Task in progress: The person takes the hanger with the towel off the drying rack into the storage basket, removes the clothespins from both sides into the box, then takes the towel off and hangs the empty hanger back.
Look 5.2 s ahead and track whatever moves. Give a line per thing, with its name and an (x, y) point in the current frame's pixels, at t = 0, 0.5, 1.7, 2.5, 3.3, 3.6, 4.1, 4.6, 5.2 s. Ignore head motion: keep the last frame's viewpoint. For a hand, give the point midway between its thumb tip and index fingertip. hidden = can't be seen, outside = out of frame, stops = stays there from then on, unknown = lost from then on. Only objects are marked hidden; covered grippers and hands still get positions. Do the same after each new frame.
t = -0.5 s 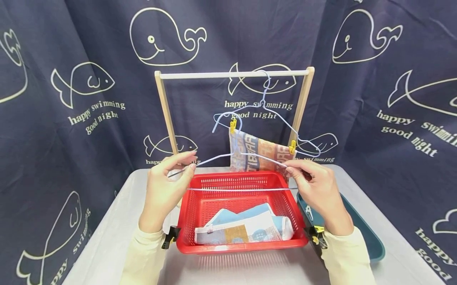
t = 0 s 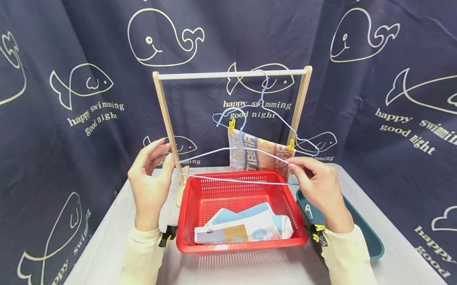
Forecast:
light blue triangular wire hanger: (241, 147) (243, 144) (244, 145) (243, 145) (242, 145) (247, 136) (243, 111) (234, 100) (225, 92)
left hand: (171, 148) (156, 144) (179, 154) stops
right hand: (293, 164) (297, 164) (297, 165) (296, 165) (295, 166) (299, 161) (296, 138) (286, 123) (271, 113)

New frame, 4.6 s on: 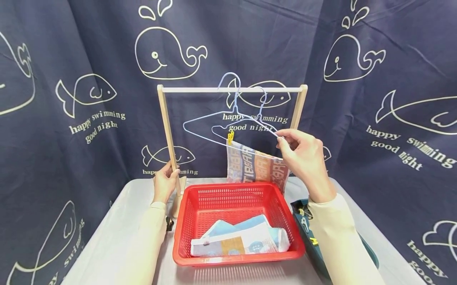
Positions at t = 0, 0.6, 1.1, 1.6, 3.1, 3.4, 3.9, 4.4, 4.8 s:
light blue triangular wire hanger: (235, 112) (227, 104) (222, 110) (218, 118) (213, 119) stops
right hand: (284, 136) (270, 125) (263, 130) (258, 137) (250, 141) (250, 142) (251, 142) (263, 135) (278, 126)

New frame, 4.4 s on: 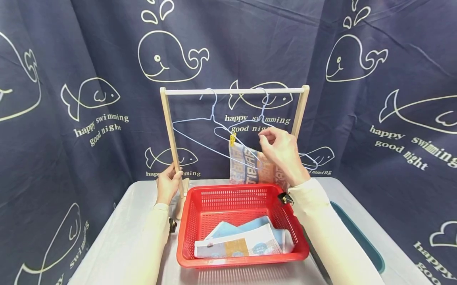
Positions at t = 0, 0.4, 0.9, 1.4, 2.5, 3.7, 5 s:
light blue notched wire hanger: (261, 120) (261, 120) (261, 120) (261, 121) (261, 120) (271, 117) (278, 147)
striped towel with lettering: (258, 168) (258, 168) (258, 168) (259, 168) (259, 167) (268, 169) (280, 185)
yellow clothespin: (233, 139) (233, 139) (233, 139) (232, 139) (233, 141) (239, 140) (244, 171)
right hand: (265, 136) (280, 127) (291, 128) (289, 134) (290, 135) (303, 130) (310, 159)

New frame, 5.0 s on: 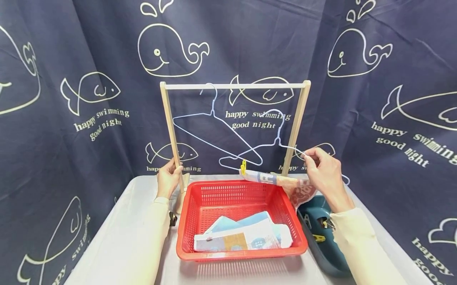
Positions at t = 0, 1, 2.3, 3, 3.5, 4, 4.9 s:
light blue notched wire hanger: (278, 143) (280, 163) (283, 132) (282, 119) (258, 132) (244, 142) (236, 154)
striped towel with lettering: (278, 181) (277, 187) (286, 176) (276, 181) (255, 204) (243, 204) (238, 210)
yellow clothespin: (243, 167) (246, 185) (243, 157) (233, 158) (209, 177) (199, 177) (195, 188)
left hand: (183, 162) (183, 162) (183, 161) (176, 160) (173, 155) (172, 153) (202, 170)
right hand: (310, 156) (313, 175) (326, 140) (327, 130) (297, 143) (280, 154) (269, 166)

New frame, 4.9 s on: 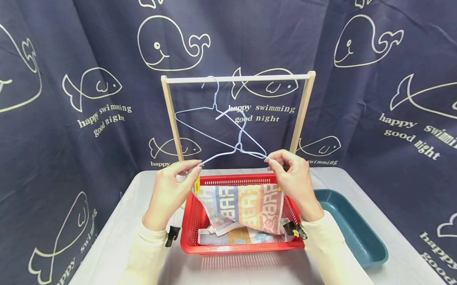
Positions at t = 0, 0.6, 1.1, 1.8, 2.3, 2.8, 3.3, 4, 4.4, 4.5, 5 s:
yellow clothespin: hidden hidden (279, 192) (275, 179) (275, 177) (273, 176) (273, 175) (274, 178) stops
right hand: (272, 161) (271, 164) (271, 163) (288, 162) (286, 170) (279, 175) (276, 174) (276, 180) stops

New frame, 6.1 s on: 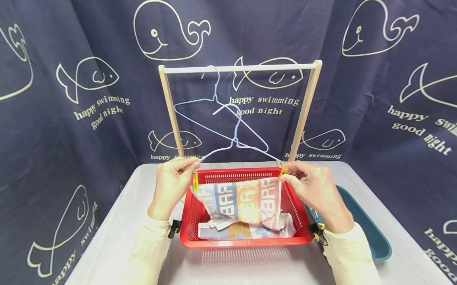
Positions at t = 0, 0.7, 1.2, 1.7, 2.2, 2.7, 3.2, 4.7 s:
yellow clothespin: (283, 172) (297, 164) (319, 165) (325, 172) (326, 186) (321, 211) stops
right hand: (289, 174) (302, 165) (323, 164) (328, 172) (330, 181) (331, 183) (331, 180) (325, 160)

